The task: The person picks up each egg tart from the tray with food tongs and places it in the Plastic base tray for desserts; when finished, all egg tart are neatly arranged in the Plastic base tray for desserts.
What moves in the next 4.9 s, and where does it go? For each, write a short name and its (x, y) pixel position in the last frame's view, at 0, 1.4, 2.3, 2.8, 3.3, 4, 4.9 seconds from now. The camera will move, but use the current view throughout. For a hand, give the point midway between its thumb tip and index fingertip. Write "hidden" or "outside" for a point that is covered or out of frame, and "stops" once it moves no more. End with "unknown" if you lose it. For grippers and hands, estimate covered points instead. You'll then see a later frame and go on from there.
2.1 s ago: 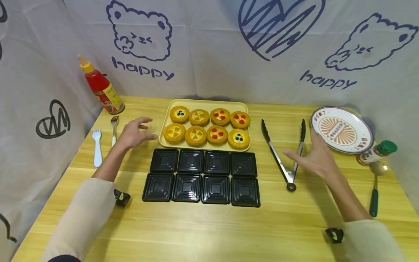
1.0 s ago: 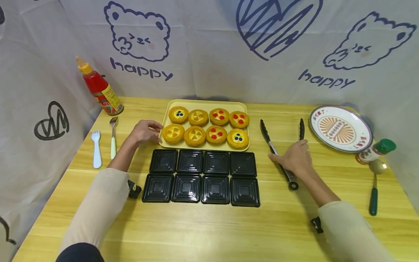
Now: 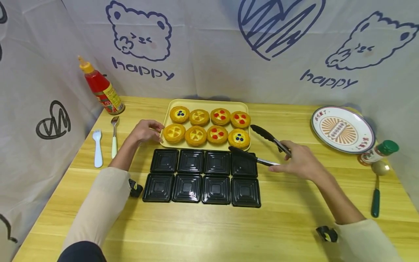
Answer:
black-tipped metal food tongs: (265, 151) (276, 171) (250, 147) (239, 141) (244, 154) (245, 164) (216, 139)
egg tart with blueberries: (239, 138) (247, 160) (240, 161) stops
egg tart with red berries: (217, 135) (217, 135) (217, 135) (218, 135) (218, 147) (218, 160) (217, 161)
right hand: (270, 153) (280, 174) (255, 150) (243, 144) (250, 156) (250, 166) (221, 142)

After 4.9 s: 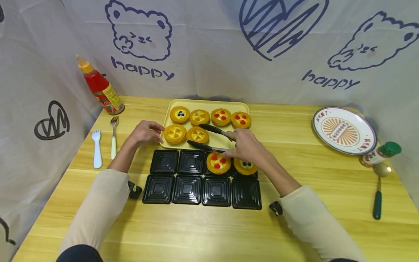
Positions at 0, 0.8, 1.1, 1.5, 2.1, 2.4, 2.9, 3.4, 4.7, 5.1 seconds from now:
black-tipped metal food tongs: (217, 140) (212, 163) (213, 162) (204, 144) (194, 137) (194, 138) (186, 159) (196, 156) (262, 131) (269, 142)
egg tart with yellow fruit: (198, 136) (191, 160) stops
egg tart with yellow fruit: (175, 134) (175, 134) (175, 134) (175, 134) (176, 134) (173, 133) (163, 158) stops
egg tart with red berries: (241, 120) (241, 120) (241, 120) (241, 120) (241, 120) (241, 120) (241, 120) (241, 120) (241, 121) (242, 132)
right hand: (221, 143) (220, 163) (221, 163) (211, 146) (199, 139) (200, 140) (194, 158) (205, 156) (266, 135) (274, 147)

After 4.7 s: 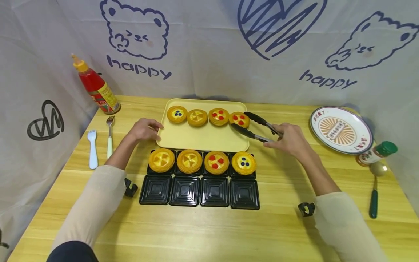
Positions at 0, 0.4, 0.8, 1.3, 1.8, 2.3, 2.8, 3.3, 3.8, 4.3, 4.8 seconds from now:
black-tipped metal food tongs: (260, 130) (267, 142) (279, 182) (279, 202) (270, 186) (246, 130) (237, 123) (244, 137) (247, 186) (247, 192) (240, 165)
egg tart with red berries: (239, 121) (240, 132) (244, 172) (245, 192) stops
egg tart with red berries: (219, 116) (219, 116) (219, 116) (219, 116) (219, 116) (219, 116) (219, 117) (219, 131) (215, 182) (216, 190) (216, 191)
right hand: (264, 134) (272, 147) (285, 186) (286, 204) (277, 189) (252, 134) (244, 126) (252, 142) (255, 186) (255, 192) (248, 166)

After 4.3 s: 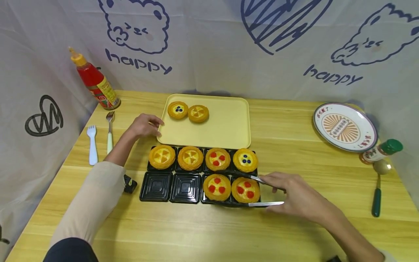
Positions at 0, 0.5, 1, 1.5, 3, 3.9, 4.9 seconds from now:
black-tipped metal food tongs: (249, 191) (242, 163) (224, 122) (219, 119) (213, 189) (210, 126) (200, 120)
egg tart with yellow fruit: (198, 114) (198, 114) (198, 114) (199, 114) (185, 188) stops
right hand: (257, 190) (250, 164) (231, 126) (225, 122) (224, 189) (217, 130) (207, 123)

